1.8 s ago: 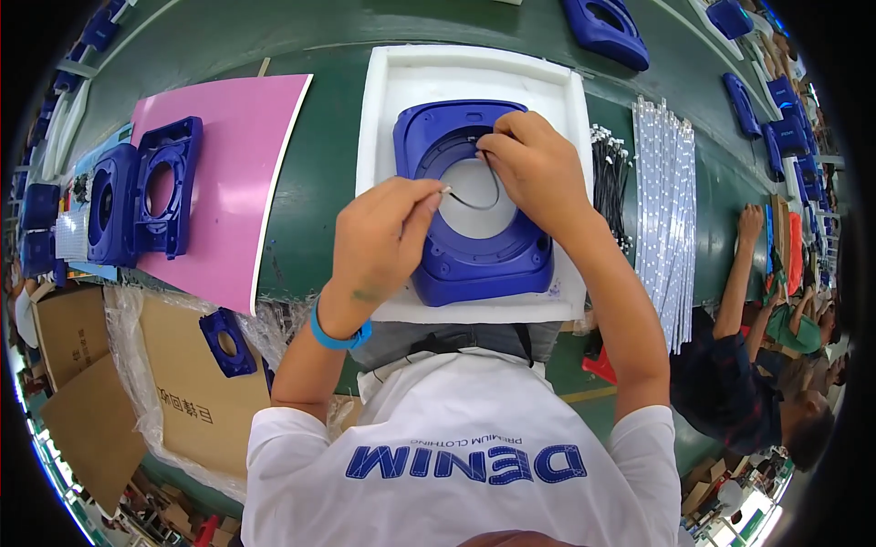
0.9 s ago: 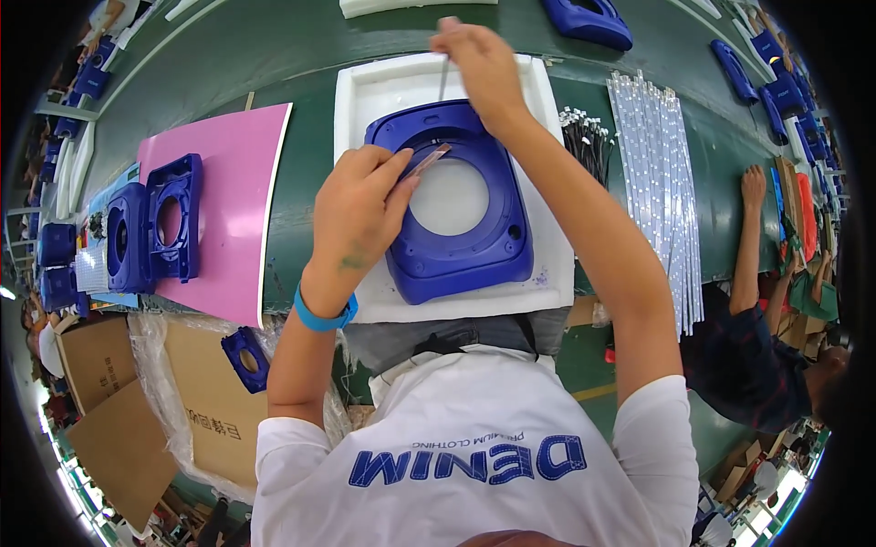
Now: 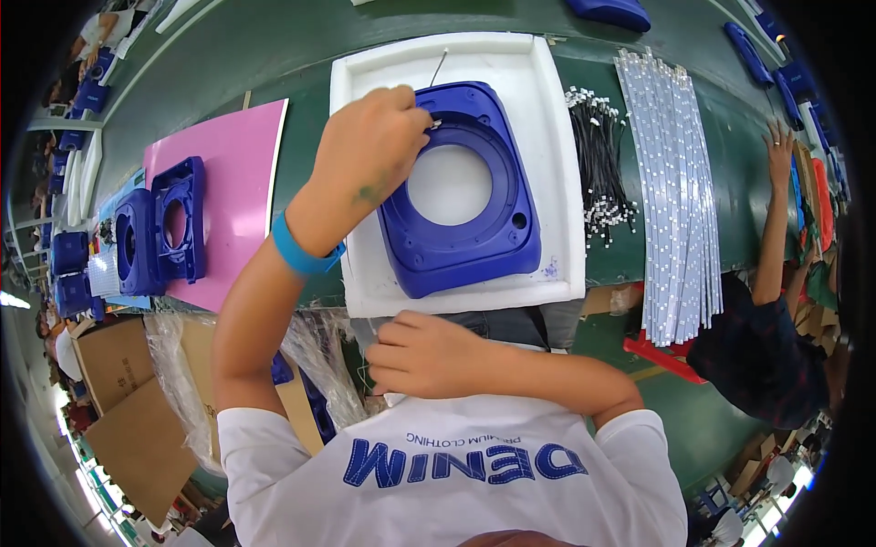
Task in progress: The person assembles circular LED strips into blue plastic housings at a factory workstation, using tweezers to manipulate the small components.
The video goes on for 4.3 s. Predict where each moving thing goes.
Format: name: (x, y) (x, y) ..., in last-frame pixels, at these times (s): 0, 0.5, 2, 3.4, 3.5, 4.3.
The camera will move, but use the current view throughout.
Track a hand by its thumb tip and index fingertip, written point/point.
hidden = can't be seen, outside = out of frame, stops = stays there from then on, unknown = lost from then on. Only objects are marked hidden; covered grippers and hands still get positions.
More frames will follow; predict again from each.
blue plastic housing: (454, 189) (456, 188) (447, 189) (455, 189) (456, 185) (427, 158)
white LED strip: (370, 328) (462, 240) (468, 246) (456, 247) (458, 246) (502, 130)
short black cable with white connectors: (438, 68) (436, 69) (434, 67) (434, 67) (434, 67) (422, 48)
left hand: (419, 140)/(422, 130) (425, 133)/(423, 129) (430, 131)/(431, 102) (445, 118)/(450, 94) (418, 121)/(420, 101) (319, 123)/(331, 116)
right hand: (391, 386)/(373, 369) (573, 210)/(579, 173) (510, 177)/(496, 141) (514, 190)/(524, 161) (567, 182)/(580, 157) (490, 257)/(471, 208)

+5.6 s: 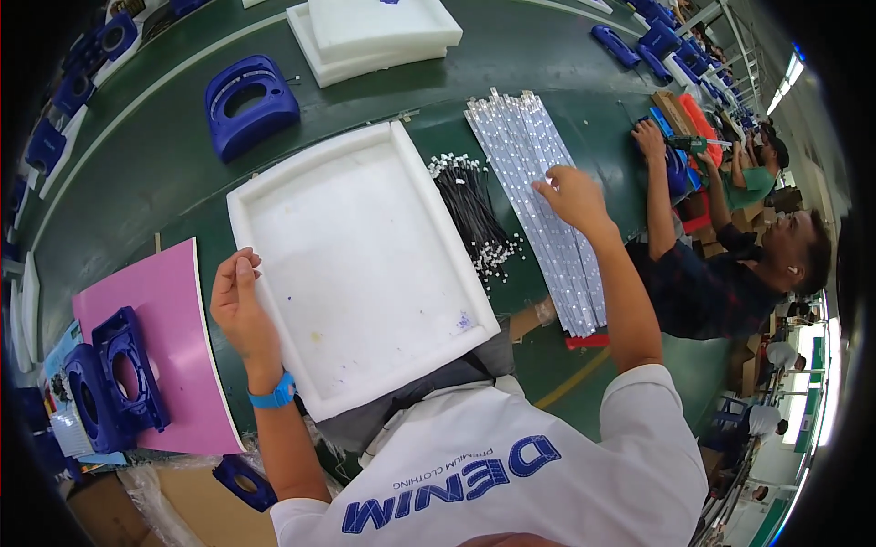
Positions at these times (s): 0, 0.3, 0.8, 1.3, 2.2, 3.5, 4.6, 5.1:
blue plastic housing: (130, 369) (130, 369) (130, 369) (132, 365) (179, 346) (353, 276) stops
white LED strip: hidden hidden (548, 191) (400, 291) (405, 285) (475, 245) (267, 323) (267, 330)
left hand: (241, 262)/(252, 253) (243, 265)/(254, 259) (266, 255)/(271, 248) (109, 347)/(89, 358) (199, 369)/(150, 342) (375, 196)/(335, 198) (276, 252)/(285, 240) (275, 255)/(284, 242)
right hand: (538, 186)/(548, 178) (546, 186)/(553, 184) (564, 209)/(560, 191) (417, 299)/(408, 294) (418, 295)/(410, 289) (472, 246)/(467, 231) unknown

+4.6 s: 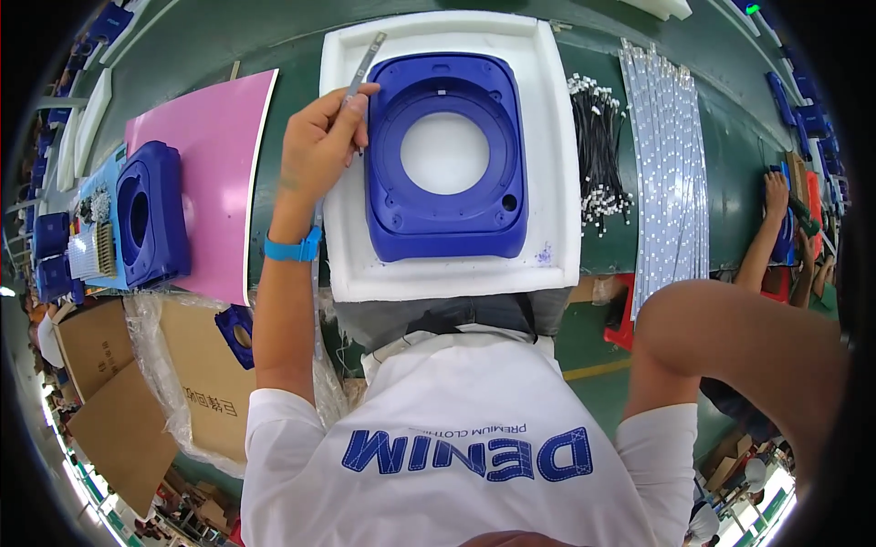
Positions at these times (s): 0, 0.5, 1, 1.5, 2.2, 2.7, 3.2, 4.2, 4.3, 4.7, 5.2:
white LED strip: (326, 171) (322, 179) (320, 169) (319, 157) (319, 159) (325, 168) (325, 187) (384, 88) (385, 100) (421, 155) (382, 170)
short black cable with white connectors: hidden hidden hidden hidden hidden hidden (597, 143) (540, 163) (532, 166) (491, 183) (492, 190)
left hand: (365, 96)/(380, 90) (363, 99)/(378, 91) (360, 99)/(373, 92) (355, 103)/(371, 96) (345, 109)/(361, 102) (348, 101)/(366, 92) (342, 101)/(356, 81) (371, 109)/(391, 82) (377, 121)/(398, 92) (435, 154)/(454, 136) (407, 173)/(419, 159)

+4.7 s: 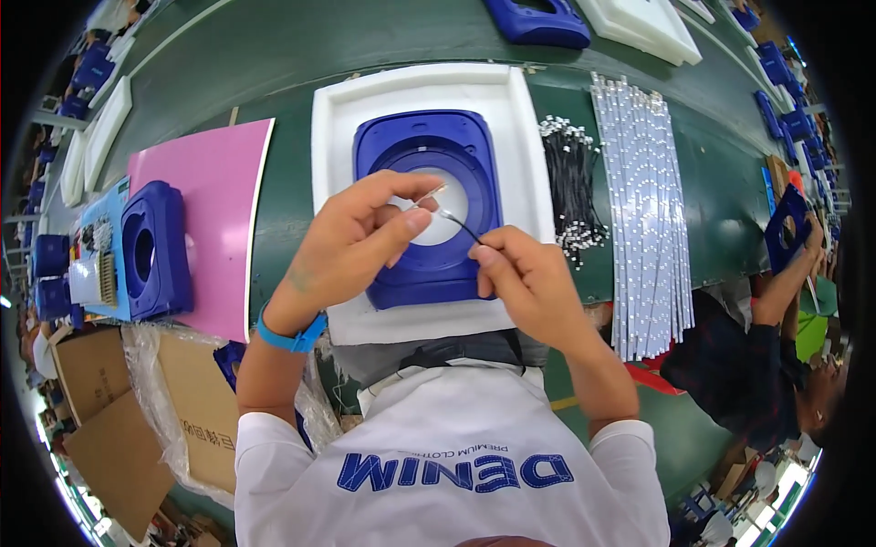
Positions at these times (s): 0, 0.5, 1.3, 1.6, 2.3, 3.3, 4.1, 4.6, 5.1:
white LED strip: (404, 209) (370, 221) (431, 227) (429, 227) (421, 232) (292, 290) (375, 177) (415, 152) (313, 329)
short black cable with white connectors: (468, 230) (469, 238) (448, 234) (444, 232) (436, 235) (440, 192) (421, 185) (451, 82) (448, 82)
left hand: (416, 208)/(432, 190) (392, 224)/(403, 209) (421, 243)/(441, 214) (419, 240)/(434, 215) (416, 246)/(432, 222) (392, 226)/(401, 212) (363, 186)/(365, 175) (405, 169)/(408, 152) (400, 156)/(408, 149)
right hand: (486, 256)/(482, 257) (533, 260)/(515, 236) (446, 241)/(437, 232) (443, 238)/(436, 228) (434, 235)/(428, 231) (442, 146)/(436, 140) (384, 115)/(420, 128) (469, 69)/(468, 65) (331, 362)/(315, 348)

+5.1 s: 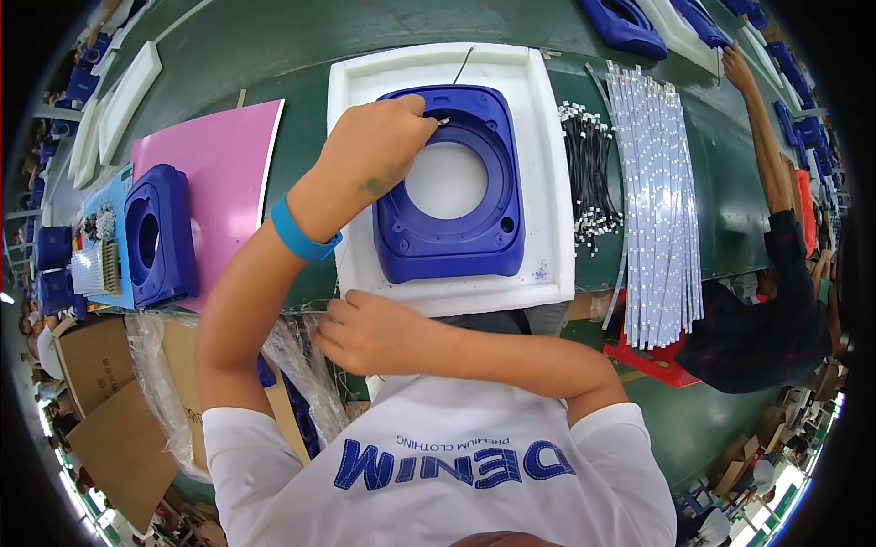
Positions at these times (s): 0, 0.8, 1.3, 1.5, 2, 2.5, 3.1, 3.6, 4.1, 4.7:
blue plastic housing: (446, 183) (446, 194) (443, 194) (442, 196) (441, 195) (444, 197) (449, 193) (463, 185) outside outside
white LED strip: (326, 312) (457, 257) (456, 250) (457, 254) (462, 253) (455, 256) (443, 250) (409, 144) hidden hidden
left hand: (417, 136)/(425, 130) (420, 147)/(424, 138) (421, 148)/(429, 136) (423, 144)/(434, 134) (424, 232)/(403, 226) (444, 146)/(460, 131) (459, 149)/(467, 137) (433, 291)/(447, 246) (388, 17)/outside (381, 154)/(392, 134)
right hand: (343, 346)/(326, 332) (563, 221)/(570, 193) (518, 171)/(533, 124) (519, 169)/(532, 122) (503, 179)/(491, 149) (505, 183)/(497, 159) (495, 193)/(500, 186) (465, 203)/(486, 176) (493, 239)/(510, 202) (626, 237)/(647, 198)

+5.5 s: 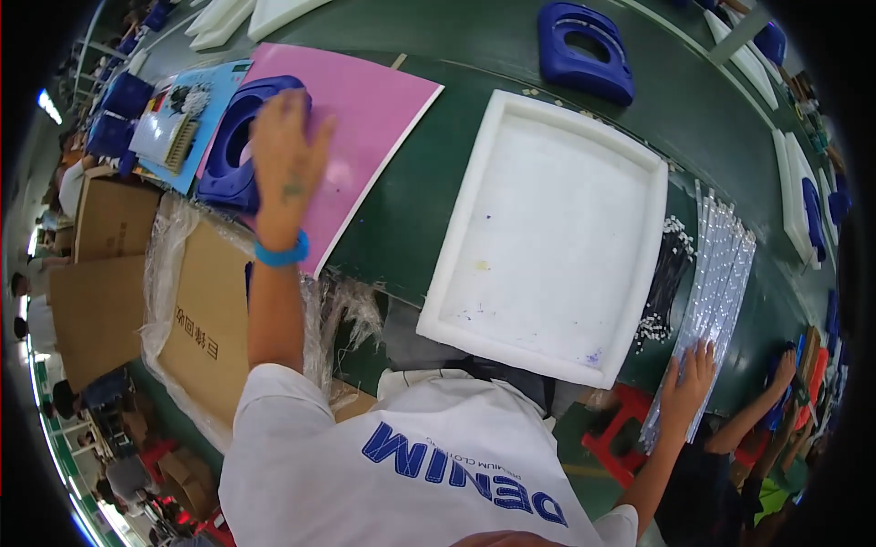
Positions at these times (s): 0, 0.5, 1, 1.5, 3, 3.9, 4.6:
blue plastic housing: (249, 141) (255, 127) (562, 249) (573, 257) stops
white LED strip: hidden (708, 365) (667, 325) (590, 242) (552, 309) (555, 234) (542, 271)
short black cable with white connectors: hidden hidden hidden hidden (705, 287) (600, 318) (644, 295)
left hand: (333, 126)/(308, 105) (299, 143)/(273, 131) (503, 249)/(519, 246) (528, 176)/(557, 130) (535, 354)/(540, 304) (548, 264)/(572, 257) (538, 282)/(556, 273)
right hand: (681, 362)/(691, 350) (715, 372)/(713, 374) (665, 338)/(658, 329) (593, 336)/(593, 332) (697, 283)/(694, 285) (595, 380)/(595, 294) (643, 295)/(623, 274)

